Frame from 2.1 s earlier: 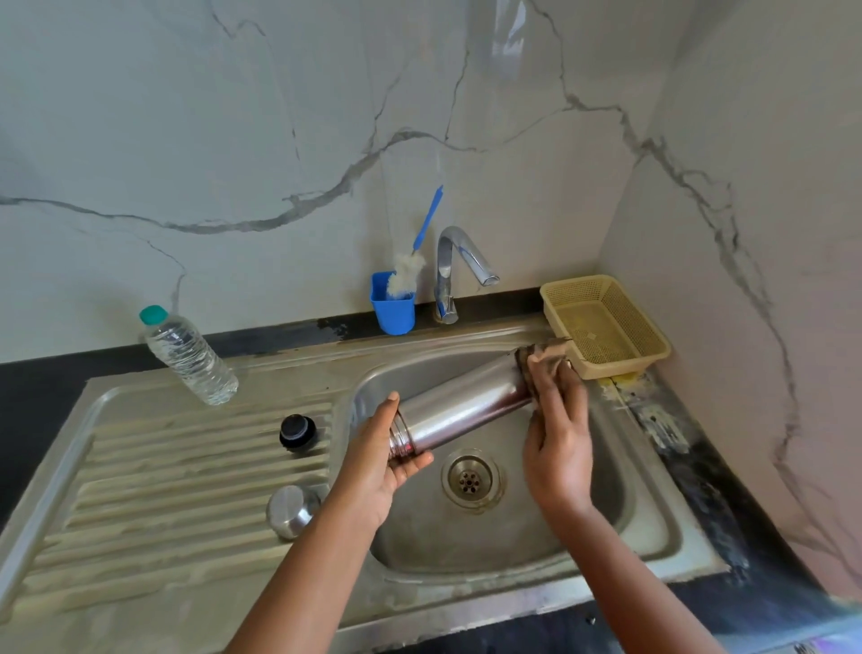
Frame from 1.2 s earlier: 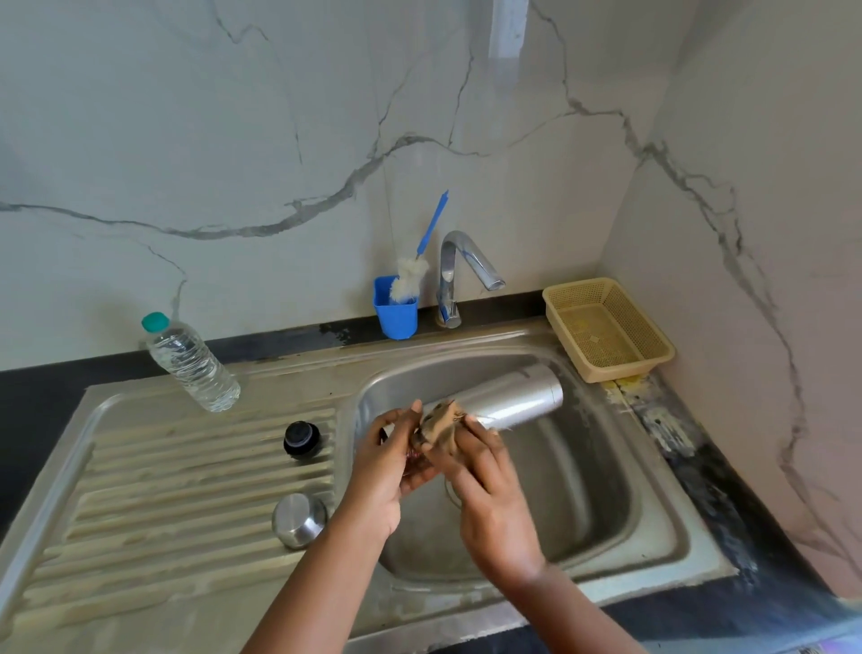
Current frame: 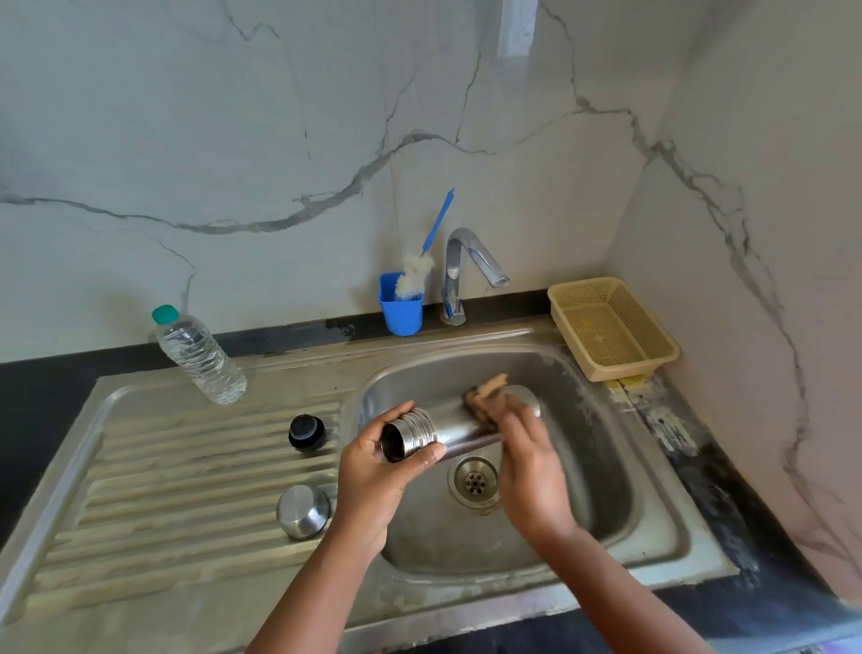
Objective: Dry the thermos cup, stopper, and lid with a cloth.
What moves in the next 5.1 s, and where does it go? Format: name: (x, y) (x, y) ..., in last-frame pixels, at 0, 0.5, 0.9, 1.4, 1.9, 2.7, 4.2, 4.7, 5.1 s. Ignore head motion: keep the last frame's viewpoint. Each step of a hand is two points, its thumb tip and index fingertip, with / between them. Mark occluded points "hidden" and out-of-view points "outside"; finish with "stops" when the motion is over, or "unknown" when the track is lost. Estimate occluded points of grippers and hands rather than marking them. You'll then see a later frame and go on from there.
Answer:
stainless steel thermos: (458, 422) (470, 418) (494, 388) (496, 388) (494, 424) (502, 437) (453, 405) (460, 444) (487, 445)
brown and black checked cloth: (488, 396) (543, 389) (448, 426) (455, 437) (495, 393) (557, 459) (533, 374) (435, 411) (547, 459)
left hand: (445, 455)/(418, 408) (425, 430)/(414, 417) (416, 406)/(423, 414) (430, 410)/(437, 419) (490, 445)/(457, 405) (470, 482)/(467, 425) (433, 449)/(403, 413) (466, 479)/(438, 419) (467, 503)/(451, 421)
right hand: (518, 449)/(479, 398) (563, 438)/(548, 386) (474, 457)/(444, 439) (482, 471)/(453, 452) (529, 432)/(489, 394) (562, 401)/(537, 408) (560, 419)/(537, 378) (483, 430)/(439, 405) (534, 405)/(522, 408)

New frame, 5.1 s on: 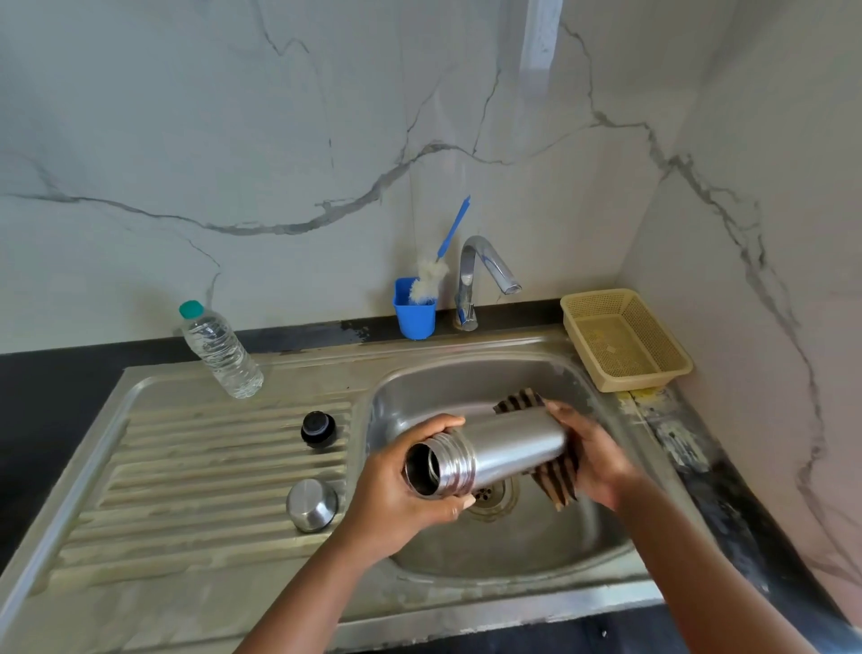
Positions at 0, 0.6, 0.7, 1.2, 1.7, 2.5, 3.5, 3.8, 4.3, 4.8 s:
stainless steel thermos: (493, 448) (470, 429) (466, 430) (467, 414) (480, 420) (492, 453) (505, 424) (490, 444) (496, 438) (480, 451)
brown and black checked cloth: (552, 465) (547, 391) (523, 396) (440, 434) (410, 453) (554, 482) (421, 434) (510, 407) (556, 470) (483, 421)
left hand: (470, 502)/(458, 421) (454, 481)/(418, 426) (453, 477)/(416, 420) (443, 476)/(410, 414) (441, 457)/(426, 421) (456, 504)/(453, 418) (471, 459)/(438, 423) (470, 484)/(438, 424) (467, 475)/(436, 390) (487, 479)/(459, 422)
right hand: (541, 411)/(529, 414) (546, 405)/(546, 379) (523, 412)/(515, 382) (482, 464)/(446, 446) (451, 480)/(411, 469) (541, 419)/(531, 419) (470, 470)/(424, 438) (517, 419)/(503, 399) (558, 421)/(554, 419) (497, 446)/(475, 415)

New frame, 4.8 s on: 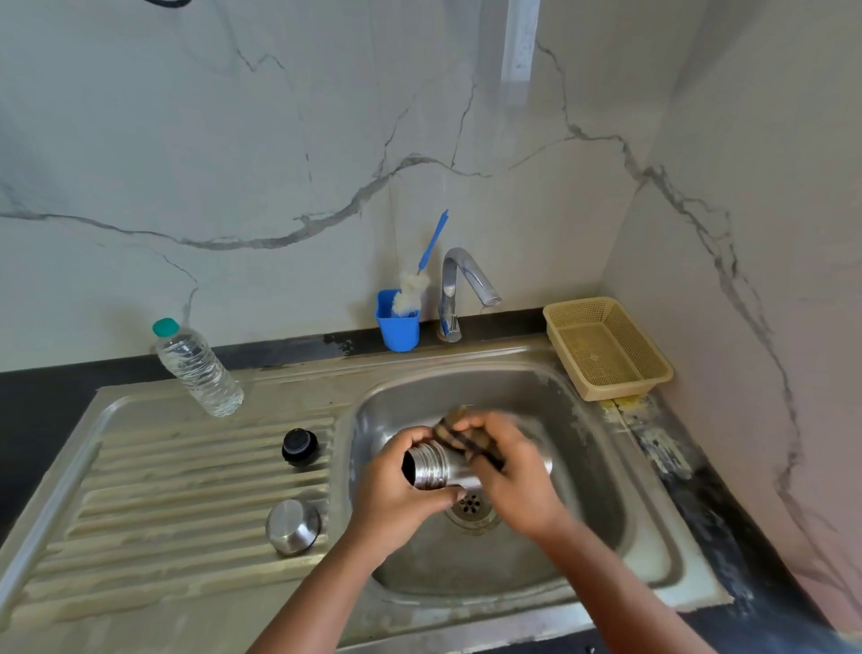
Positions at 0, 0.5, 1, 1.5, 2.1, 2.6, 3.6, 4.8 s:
stainless steel thermos: (462, 467) (452, 458) (462, 465) (464, 462) (475, 467) (475, 463) (474, 455) (463, 448)
brown and black checked cloth: (465, 436) (432, 418) (482, 424) (487, 419) (531, 450) (553, 451) (507, 396) (527, 370)
left hand: (469, 496)/(440, 438) (463, 490)/(437, 428) (454, 505)/(427, 418) (438, 513)/(405, 403) (445, 512)/(435, 423) (456, 495)/(435, 411) (455, 411)/(424, 370) (495, 497)/(436, 380)
right hand: (479, 461)/(457, 431) (466, 447)/(434, 421) (506, 458)/(481, 424) (507, 414)/(485, 415) (528, 441)/(535, 427) (534, 452)/(558, 438) (438, 435)/(501, 376) (469, 380)/(531, 371)

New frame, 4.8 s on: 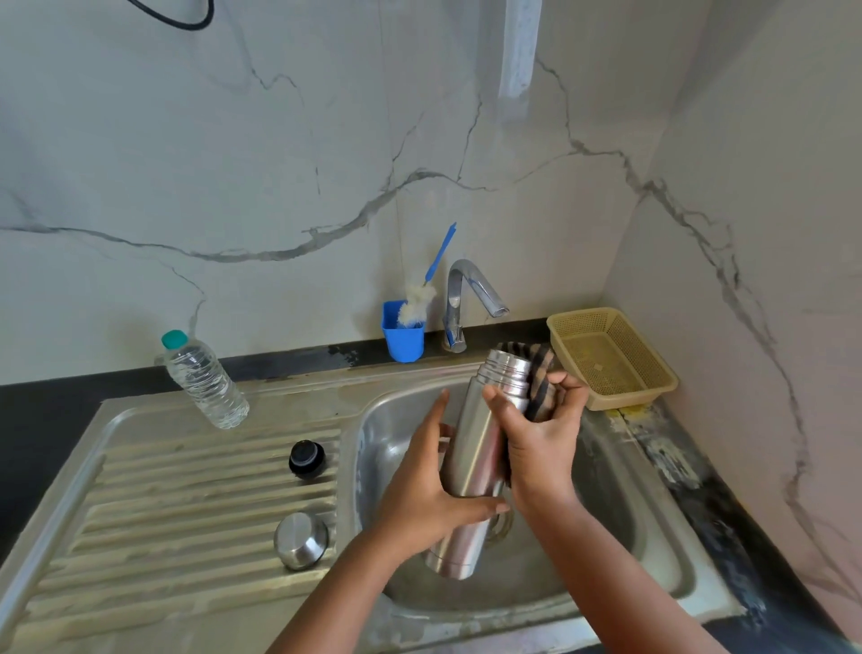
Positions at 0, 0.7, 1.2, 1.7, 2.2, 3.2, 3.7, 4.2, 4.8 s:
stainless steel thermos: (475, 458) (465, 459) (472, 464) (481, 509) (467, 479) (468, 470) (406, 421) (447, 411) (486, 428)
brown and black checked cloth: (539, 380) (507, 396) (525, 400) (505, 380) (518, 445) (516, 419) (477, 455) (511, 482) (503, 524)
left hand: (508, 508)/(447, 391) (493, 501)/(438, 399) (496, 520)/(456, 409) (477, 572)/(492, 481) (484, 537)/(469, 439) (505, 508)/(470, 433) (428, 419)/(411, 400) (491, 437)/(444, 393) (529, 473)/(477, 402)
right hand: (482, 390)/(543, 381) (476, 395)/(509, 377) (472, 408)/(525, 377) (504, 442)/(498, 375) (488, 415)/(513, 389) (498, 382)/(509, 375) (464, 477)/(476, 461) (485, 457)/(500, 447) (510, 453)/(489, 463)

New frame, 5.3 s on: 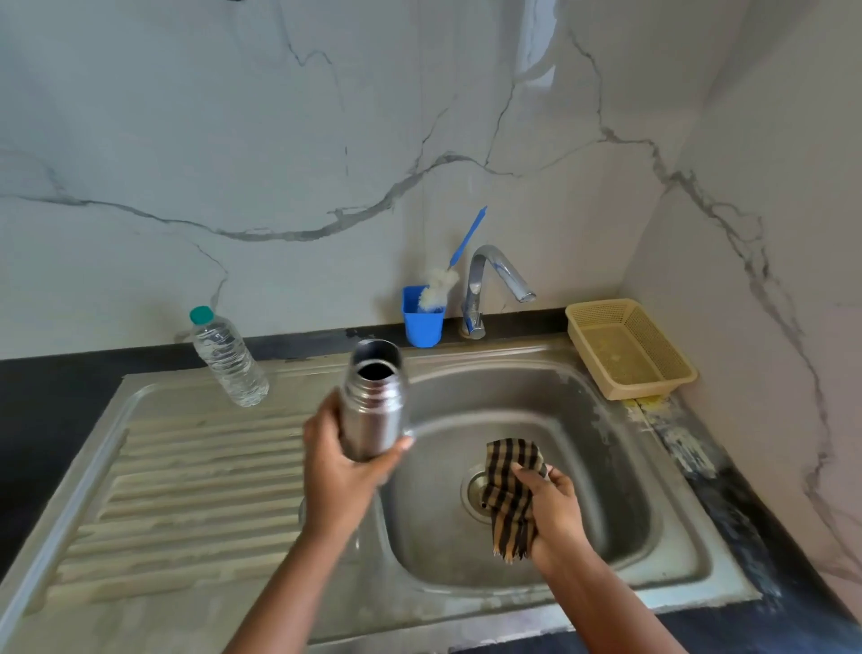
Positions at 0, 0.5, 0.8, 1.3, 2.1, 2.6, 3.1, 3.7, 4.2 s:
stainless steel thermos: (372, 407) (232, 437) (236, 445) (231, 453) stops
brown and black checked cloth: (512, 492) (507, 505) (507, 499) (494, 502) (496, 515) (517, 517) (483, 409) (534, 440) (520, 413)
black thermos stopper: (328, 437) (328, 437) (328, 437) (328, 437) (328, 437) (355, 423) (447, 411) (496, 407) (485, 414)
left hand: (412, 442)/(352, 394) (276, 455)/(220, 427) (279, 462)/(224, 436) (277, 474)/(214, 437) (365, 453)/(351, 413) (368, 430)/(351, 407) (453, 428)/(425, 407) (495, 426)/(459, 393) (492, 415)/(485, 413)
right hand: (515, 473)/(525, 470) (510, 483)/(522, 479) (518, 477)/(524, 473) (503, 482)/(509, 477) (507, 492)/(514, 486) (536, 487)/(537, 486) (495, 444)/(469, 427) (518, 433)/(535, 395) (497, 441)/(514, 410)

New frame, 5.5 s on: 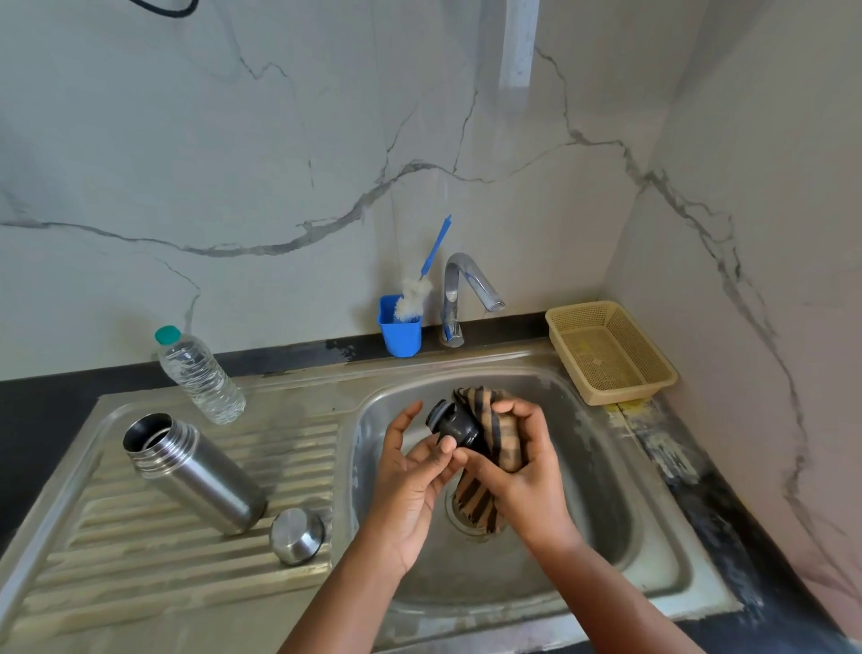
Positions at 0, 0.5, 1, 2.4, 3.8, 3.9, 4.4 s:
brown and black checked cloth: (490, 448) (484, 501) (494, 516) (487, 426) (508, 458) (498, 465) (503, 467)
black thermos stopper: (454, 423) (451, 449) (457, 457) (437, 449) (438, 457) (443, 458) (424, 448)
left hand: (456, 453)/(430, 405) (463, 477)/(421, 418) (465, 484)/(441, 423) (434, 467)/(436, 433) (421, 476)/(438, 459) (426, 480)/(441, 458) (439, 456)/(406, 440)
right hand: (459, 452)/(491, 414) (466, 463)/(477, 448) (474, 471)/(485, 461) (487, 443)/(467, 416) (512, 433)/(509, 427) (505, 440)/(502, 430) (513, 449)/(514, 429)

